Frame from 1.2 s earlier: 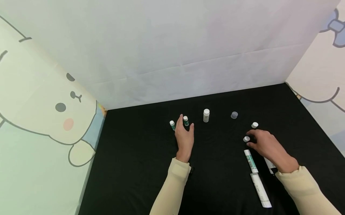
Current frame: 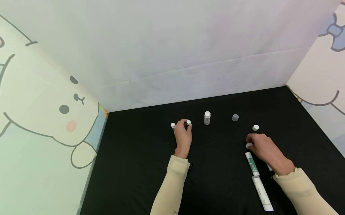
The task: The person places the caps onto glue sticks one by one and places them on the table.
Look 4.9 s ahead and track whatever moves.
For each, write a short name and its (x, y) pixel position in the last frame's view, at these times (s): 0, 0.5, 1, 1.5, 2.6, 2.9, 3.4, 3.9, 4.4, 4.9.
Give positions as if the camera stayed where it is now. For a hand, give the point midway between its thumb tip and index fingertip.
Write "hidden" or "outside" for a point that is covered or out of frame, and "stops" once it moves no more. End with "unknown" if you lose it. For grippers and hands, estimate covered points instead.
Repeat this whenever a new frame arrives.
green and white glue stick: (188, 124) (189, 126) (192, 129) (198, 134) (207, 139) (209, 140) (212, 142) (213, 143) stops
white glue stick cap: (249, 145) (248, 142) (248, 140) (246, 138) (235, 136) (234, 137) (232, 138) (227, 140) (225, 141) (225, 141)
left hand: (191, 123) (192, 125) (196, 128) (202, 134) (214, 139) (215, 141) (218, 142) (220, 144) stops
right hand: (249, 146) (250, 142) (251, 140) (248, 139) (239, 138) (238, 139) (235, 140) (230, 141) (228, 142) (228, 142)

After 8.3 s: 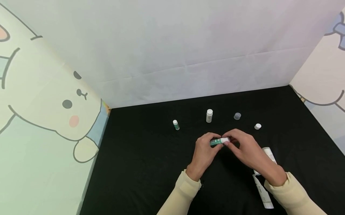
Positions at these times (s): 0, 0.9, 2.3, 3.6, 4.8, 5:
green and white glue stick: (217, 142) (219, 143) (225, 144) (239, 140) (250, 142) (250, 143)
white glue stick cap: (225, 140) (226, 142) (232, 141) (246, 134) (247, 131) (247, 131)
left hand: (224, 142) (226, 144) (233, 144) (246, 140) (251, 140) (251, 142)
right hand: (226, 142) (227, 143) (231, 143) (245, 134) (248, 132) (248, 132)

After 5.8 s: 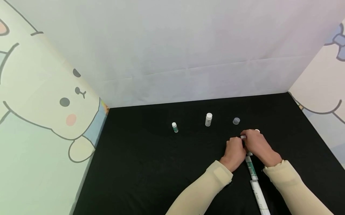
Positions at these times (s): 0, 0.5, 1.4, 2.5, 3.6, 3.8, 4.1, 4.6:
left hand: (247, 150) (244, 149) (198, 133) (171, 129) (174, 126) (175, 126) (176, 126) (178, 128)
right hand: (245, 139) (245, 137) (256, 130) (264, 128) (260, 130) stops

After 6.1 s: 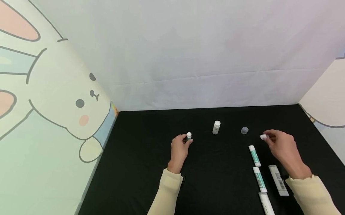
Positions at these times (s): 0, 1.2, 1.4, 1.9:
green and white glue stick: (189, 137) (204, 141) (205, 142) hidden
white glue stick cap: (264, 137) (253, 137) (251, 137) hidden
left hand: (192, 140) (208, 145) (210, 146) unknown
right hand: (268, 137) (257, 138) (255, 138) unknown

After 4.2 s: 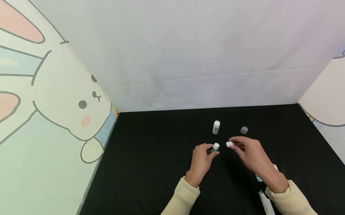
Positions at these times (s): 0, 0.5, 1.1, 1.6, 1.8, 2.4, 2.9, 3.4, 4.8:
green and white glue stick: (215, 148) (215, 149) (217, 150) (218, 152) (218, 153) (218, 154) (221, 154) (222, 155) (237, 156)
white glue stick cap: (230, 144) (227, 146) (225, 147) (223, 148) (223, 149) (223, 150) (225, 151) (226, 153) (242, 150)
left hand: (220, 152) (221, 153) (223, 153) (224, 155) (224, 156) (225, 156) (227, 158) (228, 161) (243, 158)
right hand: (231, 145) (229, 147) (227, 148) (225, 149) (224, 149) (225, 152) (225, 152) (227, 155) (241, 150)

